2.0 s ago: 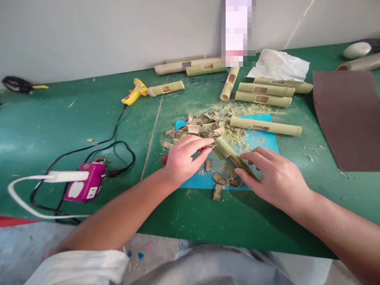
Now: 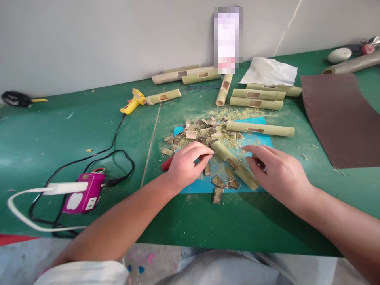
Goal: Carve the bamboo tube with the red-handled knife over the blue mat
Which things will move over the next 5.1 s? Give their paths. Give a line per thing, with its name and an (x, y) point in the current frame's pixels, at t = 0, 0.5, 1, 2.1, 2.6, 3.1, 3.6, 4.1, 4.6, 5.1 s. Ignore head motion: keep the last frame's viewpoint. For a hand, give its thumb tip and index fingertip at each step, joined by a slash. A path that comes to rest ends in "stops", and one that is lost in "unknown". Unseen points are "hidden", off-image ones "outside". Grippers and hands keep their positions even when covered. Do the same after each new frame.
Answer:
left hand: (209, 154)/(213, 155) (210, 155)/(214, 155) (208, 153)/(211, 153) (218, 159)/(222, 155) (213, 152)/(217, 148) (211, 152)/(216, 149) (214, 155)/(219, 152) (216, 157)/(221, 154) stops
right hand: (251, 156)/(244, 149) (256, 154)/(243, 144) (236, 178)/(240, 161) (238, 174)/(240, 174) (236, 176)/(238, 173) stops

